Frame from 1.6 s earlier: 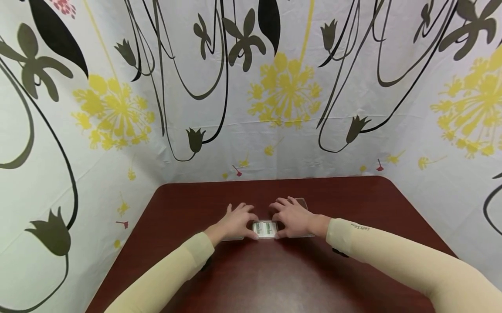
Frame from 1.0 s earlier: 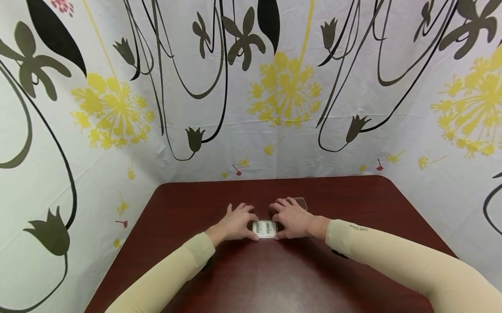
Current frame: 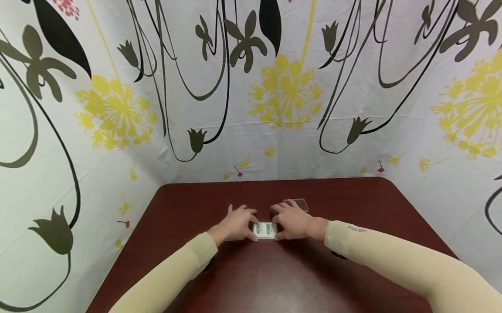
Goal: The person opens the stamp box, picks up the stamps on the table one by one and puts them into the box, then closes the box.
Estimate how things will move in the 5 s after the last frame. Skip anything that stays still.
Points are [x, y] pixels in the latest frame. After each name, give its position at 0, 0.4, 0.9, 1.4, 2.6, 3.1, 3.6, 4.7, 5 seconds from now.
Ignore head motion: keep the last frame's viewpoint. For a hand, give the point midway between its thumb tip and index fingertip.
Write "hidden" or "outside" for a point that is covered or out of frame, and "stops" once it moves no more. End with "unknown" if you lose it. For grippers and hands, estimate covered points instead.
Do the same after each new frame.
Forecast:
clear plastic lid: [265, 230] [266, 232] [267, 234] [268, 235] [270, 240] stops
left hand: [263, 230] [263, 231] [263, 231] [263, 231] [276, 211] [289, 202] [292, 204] [293, 207] [293, 208]
right hand: [278, 232] [278, 233] [278, 233] [278, 233] [290, 215] [304, 204] [308, 203] [308, 207] [308, 208]

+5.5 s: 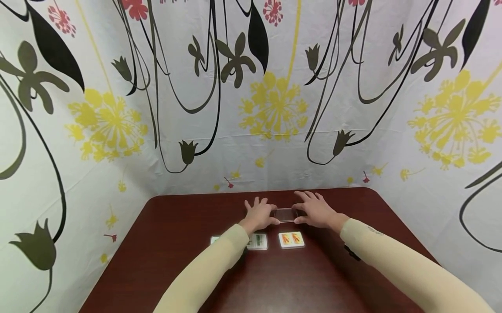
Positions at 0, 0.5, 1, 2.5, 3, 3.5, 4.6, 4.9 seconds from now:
clear plastic lid: [285, 215] [288, 220] [289, 229] [292, 239] stops
left hand: [283, 215] [285, 220] [286, 230] [289, 239] stops
right hand: [298, 215] [302, 220] [302, 229] [304, 239] stops

